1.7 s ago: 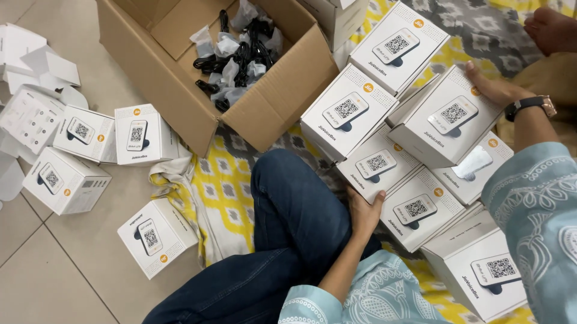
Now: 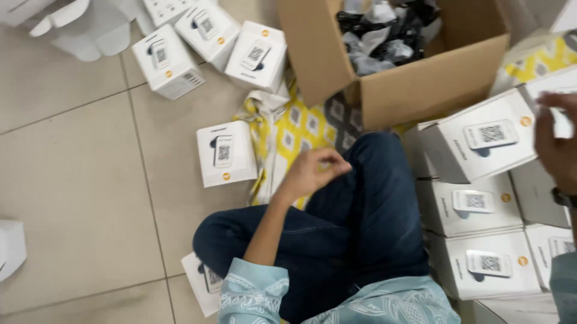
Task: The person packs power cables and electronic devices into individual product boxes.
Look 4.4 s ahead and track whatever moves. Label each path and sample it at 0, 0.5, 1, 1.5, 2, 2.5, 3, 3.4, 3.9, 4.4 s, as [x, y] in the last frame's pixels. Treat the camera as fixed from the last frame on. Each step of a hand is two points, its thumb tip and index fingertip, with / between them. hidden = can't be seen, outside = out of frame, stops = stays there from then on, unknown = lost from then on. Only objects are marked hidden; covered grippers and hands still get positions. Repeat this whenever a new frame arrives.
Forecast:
white product box with QR code picture: [226, 154] [242, 143] [266, 131] [298, 146] [295, 140] [297, 137] [291, 139] [292, 140] [286, 140] [288, 139]
left hand: [343, 169]/[340, 165] [227, 147]/[217, 159] [229, 138]/[230, 145] [259, 148]/[266, 142] [280, 158]/[280, 158] [286, 165]/[300, 172] [288, 170]/[304, 174] [288, 175]/[301, 176] [290, 175]/[309, 179] [290, 175]/[311, 183]
right hand: [501, 113]/[503, 112] [264, 156]/[266, 154] [301, 134]/[297, 132] [329, 106]/[310, 106] [309, 135]/[302, 139] [311, 130]/[306, 134] [308, 136]/[309, 124] [309, 129]/[308, 122] [348, 148]/[343, 151] [309, 185]/[306, 183]

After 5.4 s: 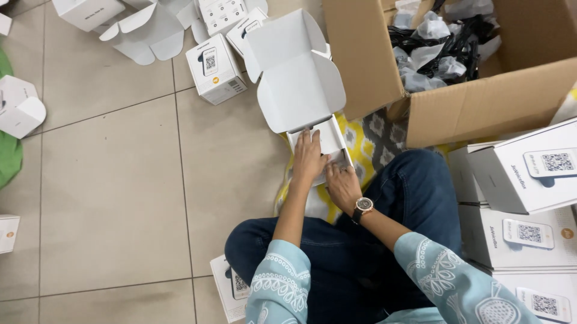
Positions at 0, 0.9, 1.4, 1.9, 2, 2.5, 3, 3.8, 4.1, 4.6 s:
coiled black power cable: hidden hidden hidden hidden hidden hidden hidden hidden [405, 27] [323, 150]
left hand: [329, 152]/[316, 129] [326, 165]/[325, 164] [325, 164]/[324, 156] [386, 100]/[387, 82] [411, 83]/[406, 64] [430, 72]/[407, 89] [428, 73]/[412, 86] [427, 76]/[414, 89] [430, 83]/[413, 91] [313, 152]/[323, 144]
right hand: [328, 187]/[330, 159] [333, 182]/[333, 176] [335, 181]/[332, 173] [372, 147]/[369, 144] [413, 114]/[405, 112] [412, 68]/[415, 50] [400, 49]/[401, 51] [392, 70]/[402, 64] [412, 29]/[424, 32] [329, 158]/[343, 161]

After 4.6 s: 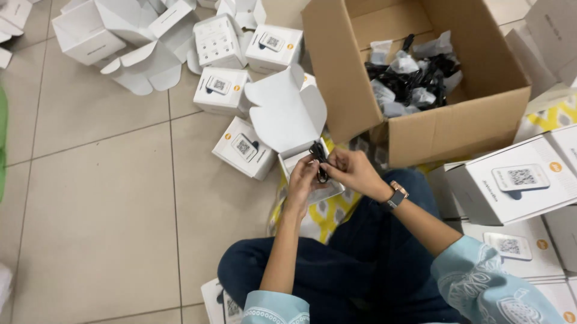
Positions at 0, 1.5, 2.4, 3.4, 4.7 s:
coiled black power cable: [319, 160] [307, 167] [307, 167] hidden hidden
power adapter in translucent white wrap: hidden [342, 165] [333, 177] [318, 162] hidden
left hand: [310, 162]/[319, 155] [336, 192]/[341, 190] [331, 199]/[324, 170] [320, 171]/[312, 153] [310, 159]/[306, 160]
right hand: [325, 167]/[338, 169] [332, 177]/[330, 166] [332, 196]/[336, 189] [325, 187]/[329, 162] [325, 182]/[336, 153]

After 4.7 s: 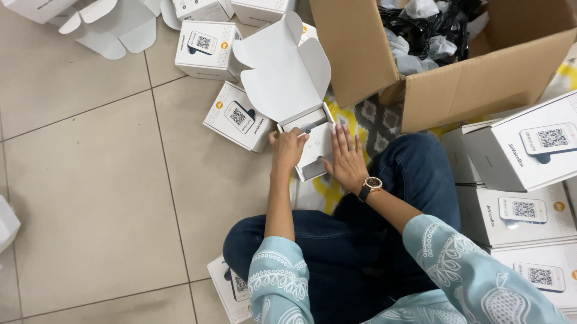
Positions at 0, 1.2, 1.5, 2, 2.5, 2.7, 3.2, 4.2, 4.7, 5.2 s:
white product box with QR code picture: [309, 142] [312, 140] [310, 140] [320, 137] [322, 138] [321, 139] [318, 152] [313, 147] [313, 145] [313, 139]
left hand: [307, 136]/[302, 137] [298, 119]/[275, 109] [298, 133]/[276, 123] [322, 161]/[288, 147] [309, 162]/[304, 159] [309, 164]/[307, 161] [334, 197]/[323, 198] [319, 170]/[313, 165] [323, 176]/[313, 164] [322, 177]/[303, 159]
right hand: [324, 160]/[336, 128] [328, 165]/[339, 131] [326, 165]/[337, 132] [335, 136]/[350, 121] [346, 142]/[349, 142] [345, 150]/[347, 146] [359, 216]/[345, 206] [326, 158]/[342, 165] [327, 159]/[344, 160] [328, 175]/[340, 145]

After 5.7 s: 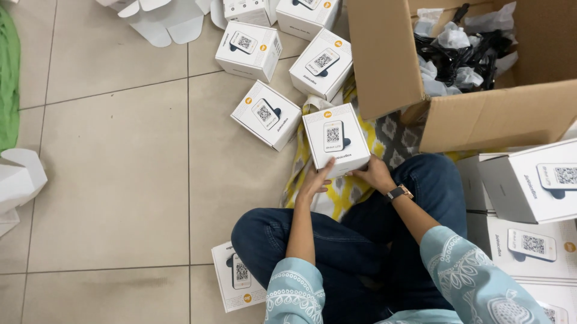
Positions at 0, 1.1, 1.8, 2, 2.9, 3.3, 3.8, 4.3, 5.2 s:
white product box with QR code picture: [335, 140] [542, 281] [517, 256] stops
white product box with QR code picture: [266, 114] [266, 114] [266, 114] [266, 114] [266, 114] [268, 117] [264, 118] [286, 115] [327, 151]
white product box with QR code picture: [539, 182] [539, 182] [519, 168] [535, 163] [571, 185] stops
left hand: [330, 160]/[323, 159] [562, 268]/[537, 222] [539, 195]/[492, 157] [562, 181]/[520, 141] [450, 146]/[447, 141] [268, 141]/[253, 145] [265, 134]/[264, 143] [276, 138]/[280, 138] [310, 160]/[304, 164]
right hand: [350, 173]/[362, 159] [549, 309]/[543, 297] outside outside outside [370, 158]/[371, 145] [283, 120]/[296, 110] [310, 131]/[318, 121] [343, 170]/[340, 184]

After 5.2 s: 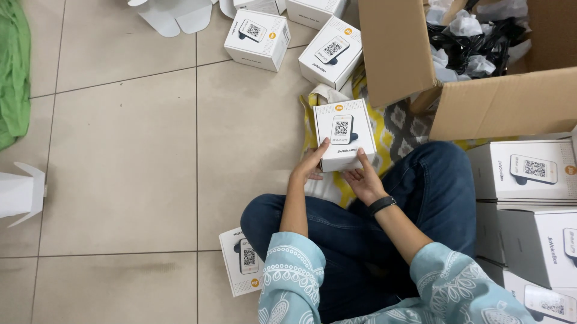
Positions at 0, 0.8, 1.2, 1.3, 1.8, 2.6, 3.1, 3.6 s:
left hand: [328, 140]/[320, 147] [332, 141]/[318, 150] [359, 187]/[346, 144] [343, 178]/[347, 152] [350, 158]/[350, 151] [341, 147]/[333, 119] [341, 147]/[341, 148] [342, 153]/[342, 151]
right hand: [361, 152]/[355, 169] [362, 152]/[354, 169] [364, 165]/[359, 169] [365, 167]/[361, 165] [339, 174]/[345, 159] [337, 179]/[344, 158] [338, 178]/[343, 164] [339, 178]/[345, 170]

